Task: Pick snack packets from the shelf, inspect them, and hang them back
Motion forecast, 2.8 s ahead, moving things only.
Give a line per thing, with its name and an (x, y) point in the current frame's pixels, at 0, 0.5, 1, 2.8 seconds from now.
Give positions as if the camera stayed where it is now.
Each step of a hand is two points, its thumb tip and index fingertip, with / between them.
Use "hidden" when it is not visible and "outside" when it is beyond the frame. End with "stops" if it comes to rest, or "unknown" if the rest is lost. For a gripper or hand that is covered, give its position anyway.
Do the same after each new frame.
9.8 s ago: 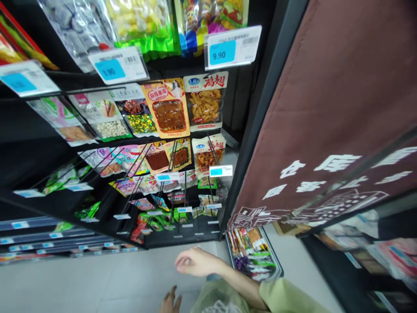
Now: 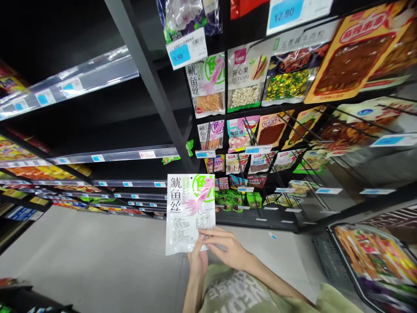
white shredded squid packet: (190, 213) (192, 214) (191, 214) (218, 220)
left hand: (204, 234)/(194, 224) (205, 236)/(199, 225) (202, 235)/(194, 224) (215, 243)/(211, 238)
right hand: (210, 245)/(201, 245) (211, 244)/(202, 242) (210, 244)/(201, 241) (237, 221)/(218, 219)

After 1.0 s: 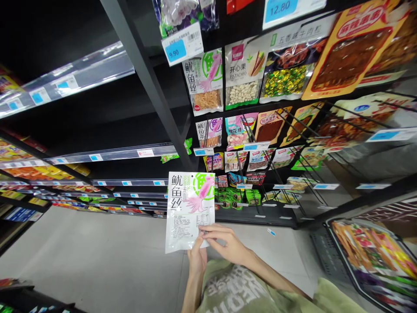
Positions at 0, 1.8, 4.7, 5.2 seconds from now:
white shredded squid packet: (190, 211) (217, 217) (202, 104) (211, 105)
left hand: (201, 232)/(193, 221) (214, 239)/(210, 234) unknown
right hand: (209, 240)/(200, 237) (235, 217)/(217, 215) (209, 62)/(206, 66) (211, 52)/(212, 57)

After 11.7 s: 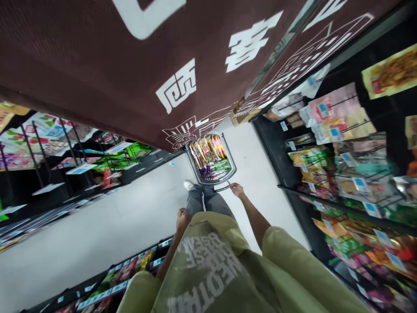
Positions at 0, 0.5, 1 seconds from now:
left hand: (186, 217)/(188, 212) (198, 210)/(199, 205) (204, 215)/(206, 211)
right hand: (229, 187)/(229, 188) (218, 173)/(217, 170) unknown

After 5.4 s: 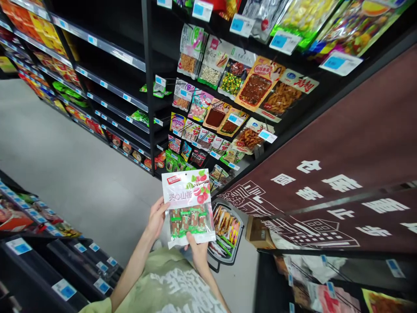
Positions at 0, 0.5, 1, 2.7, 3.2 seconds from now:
white and green hawthorn candy packet: (189, 207) (189, 207) (188, 206) (166, 217) (161, 228)
left hand: (171, 202)/(173, 194) (172, 202)/(172, 194) (170, 202)/(171, 195) (151, 196)/(155, 194) unknown
right hand: (189, 233)/(190, 237) (190, 233)/(191, 235) (188, 234)/(188, 239) (179, 245)/(180, 247) (177, 242)/(175, 245)

